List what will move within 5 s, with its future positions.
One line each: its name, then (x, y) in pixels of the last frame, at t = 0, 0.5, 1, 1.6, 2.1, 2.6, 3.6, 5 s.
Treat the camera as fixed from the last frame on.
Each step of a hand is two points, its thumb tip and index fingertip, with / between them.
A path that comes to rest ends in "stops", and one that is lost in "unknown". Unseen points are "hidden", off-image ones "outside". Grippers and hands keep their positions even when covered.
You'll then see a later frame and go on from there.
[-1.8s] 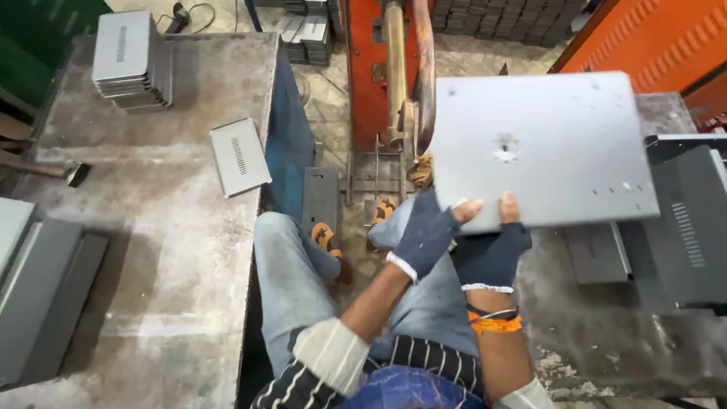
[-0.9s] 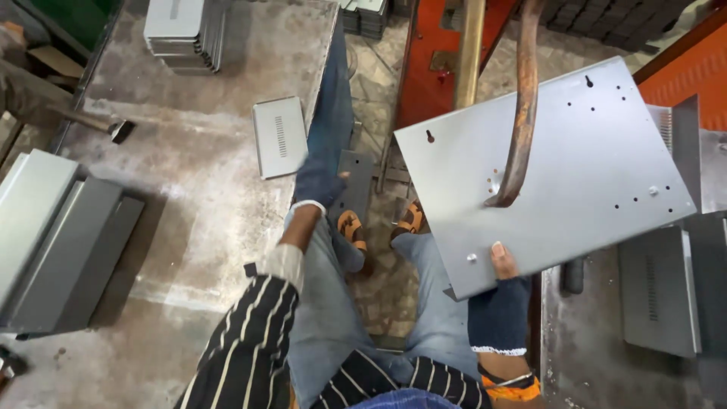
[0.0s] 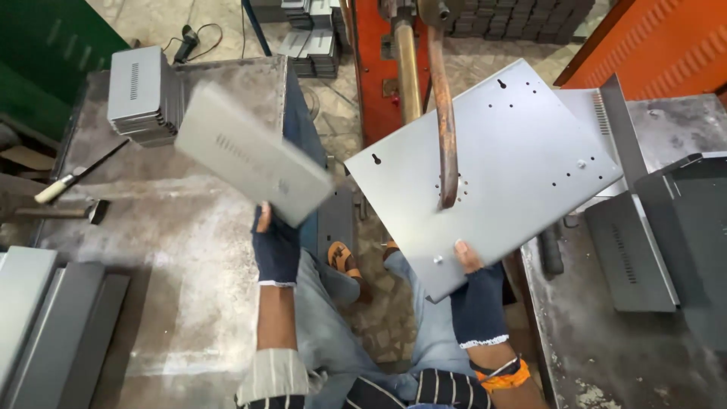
large grey sheet-metal enclosure: (483, 176) (483, 169) (487, 172) (483, 174) (491, 152) (496, 116) (501, 118) (499, 140)
small grey vented panel: (252, 153) (357, 233) (381, 225) (384, 231) (388, 212) (396, 154) (404, 164) (479, 235)
left hand: (261, 204)/(268, 185) (363, 255)/(385, 263) (373, 240)/(400, 232) (406, 266)/(377, 227) (441, 272)/(384, 210) (446, 223)/(387, 154) (444, 229)/(394, 158) (404, 203)/(418, 184)
right hand: (461, 248)/(462, 238) (462, 242)/(461, 229) (466, 241)/(463, 229) (463, 246)/(463, 234) (476, 228)/(469, 215) (477, 169)/(471, 157) (474, 179)/(472, 163) (557, 189)/(535, 177)

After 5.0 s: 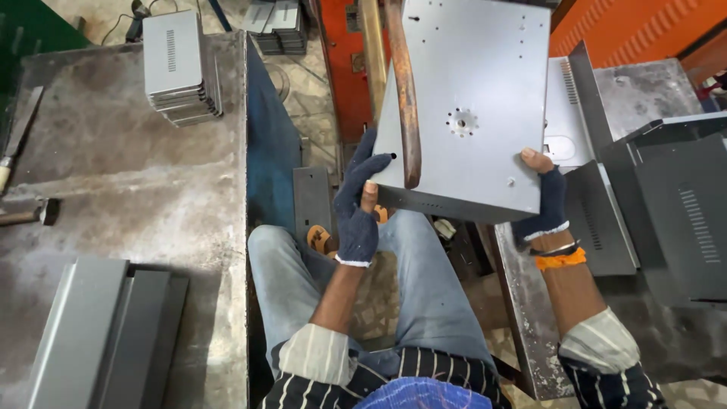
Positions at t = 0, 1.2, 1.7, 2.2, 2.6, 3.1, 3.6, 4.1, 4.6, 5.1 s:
large grey sheet-metal enclosure: (468, 108) (474, 98) (461, 95) (425, 102) (408, 101) (381, 95) (449, 124) (406, 201) (488, 158) (509, 146)
small grey vented panel: (452, 208) (482, 197) (460, 196) (425, 204) (402, 201) (365, 196) (431, 209) (375, 206) (394, 191) (400, 189)
left hand: (373, 181)/(388, 160) (418, 194)/(398, 155) (391, 192)/(367, 154) (360, 196)/(342, 166) (328, 195)/(322, 177) (292, 180)/(299, 174) (381, 188)/(331, 164) (394, 163)/(364, 137) (406, 180)/(385, 132) (408, 194)/(388, 137)
right hand: (528, 155)/(507, 145) (545, 123)/(517, 119) (528, 130)/(494, 116) (495, 137)/(468, 131) (467, 141)/(429, 125) (443, 140)/(424, 131) (503, 169)/(470, 147) (451, 151)/(459, 120) (435, 124)/(456, 137) (440, 123)/(469, 139)

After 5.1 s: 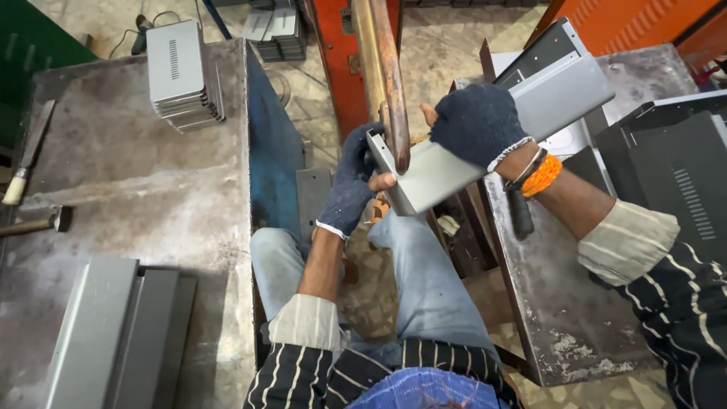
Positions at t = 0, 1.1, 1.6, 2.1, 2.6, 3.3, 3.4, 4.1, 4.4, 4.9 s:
large grey sheet-metal enclosure: (491, 131) (493, 132) (488, 112) (487, 132) (467, 214) (387, 251) (387, 256) (301, 142) (301, 137) (297, 134)
small grey vented panel: (389, 176) (386, 181) (381, 155) (385, 180) (369, 233) (420, 249) (422, 255) (416, 157) (421, 151) (417, 147)
left hand: (396, 179)/(376, 127) (397, 182)/(375, 138) (347, 122)/(380, 106) (370, 139)/(387, 133) (308, 202)/(336, 187) (322, 221)/(314, 253) (332, 219)/(322, 254) (365, 129)/(347, 132) (364, 128)/(349, 130) (363, 125)/(354, 123)
right hand: (425, 111)/(454, 127) (425, 124)/(446, 133) (420, 95)/(443, 116) (421, 123)/(443, 137) (436, 185)/(461, 202) (512, 220)/(503, 212) (511, 221)/(496, 213) (401, 186)/(413, 120) (402, 184)/(414, 132) (397, 181)/(415, 131)

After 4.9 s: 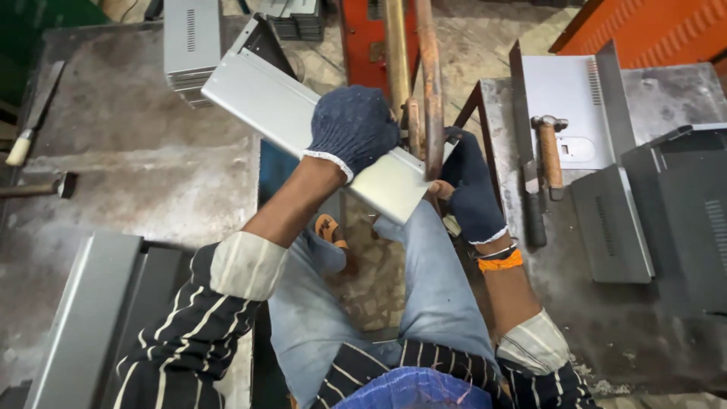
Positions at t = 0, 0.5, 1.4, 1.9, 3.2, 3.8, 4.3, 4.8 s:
large grey sheet-metal enclosure: (320, 127) (324, 128) (325, 129) (329, 129) (332, 135) (333, 121) (338, 124) (332, 155)
small grey vented panel: (445, 153) (450, 156) (450, 159) (448, 159) (449, 162) (448, 139) (450, 153) (448, 190)
left hand: (390, 124)/(381, 121) (393, 128)/(385, 123) (397, 129)/(389, 126) (396, 131)/(388, 124) (397, 135)/(385, 134) (406, 102)/(390, 103) (412, 106)/(396, 108) (403, 152)/(388, 151)
right hand: (420, 187)/(444, 135) (430, 188)/(448, 135) (433, 193)/(448, 139) (433, 194)/(445, 140) (432, 185)/(440, 144) (457, 133)/(449, 112) (455, 140)/(450, 124) (457, 184)/(453, 156)

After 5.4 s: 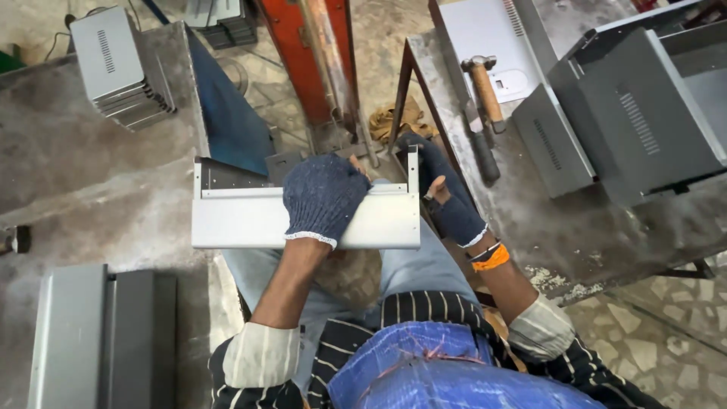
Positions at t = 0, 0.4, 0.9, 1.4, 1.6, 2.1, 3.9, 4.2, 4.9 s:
large grey sheet-metal enclosure: (307, 214) (330, 218) (335, 222) (340, 217) (341, 218) (334, 218) hidden hidden outside
small grey vented panel: (413, 187) (432, 186) (427, 181) (429, 176) (430, 176) (422, 178) hidden hidden hidden
wooden-handled ball-peen hammer: (485, 91) (485, 91) (490, 94) (506, 230) (508, 216) (492, 213) (502, 106) stops
left hand: (364, 169)/(350, 181) (376, 163)/(367, 182) (371, 163)/(361, 184) (373, 165)/(362, 181) (378, 169)/(369, 180) (365, 165)/(358, 184) (640, 254)/(638, 246) (676, 169)/outside (696, 119)/(699, 107)
right hand: (441, 187)/(410, 138) (468, 158)/(475, 135) (488, 120)/(502, 119) (492, 223)/(491, 212) (495, 214)/(484, 208) (473, 212)/(467, 205) unknown

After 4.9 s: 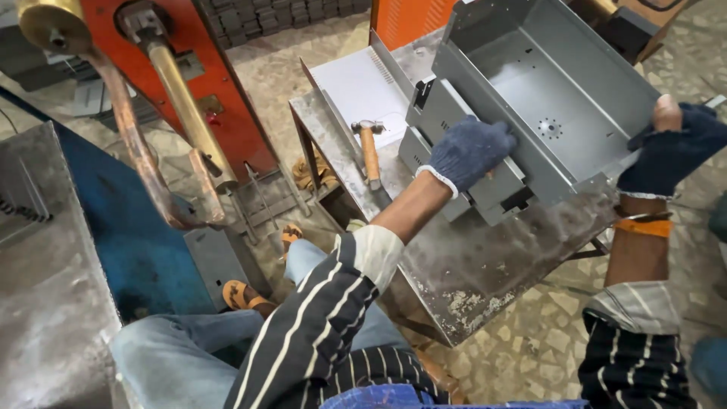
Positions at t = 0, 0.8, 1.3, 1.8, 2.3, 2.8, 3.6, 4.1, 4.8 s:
large grey sheet-metal enclosure: (545, 105) (444, 130) hidden hidden hidden hidden hidden hidden hidden
stack of grey vented panels: outside outside outside outside outside outside outside (49, 234) (9, 235)
left hand: (496, 160)/(494, 150) (335, 239)/(334, 234) (192, 253)/(187, 239) (126, 240)/(99, 238) outside outside (20, 250)/(33, 235) (78, 296)/(88, 280) (28, 400)/outside
right hand: (663, 112)/(663, 134) (309, 224)/(326, 230) (186, 259)/(192, 249) (158, 221)/(159, 203) (61, 154)/(67, 151) (52, 133)/(56, 153) (107, 199)/(97, 196) (139, 237)/(136, 237) (302, 264)/(297, 260)

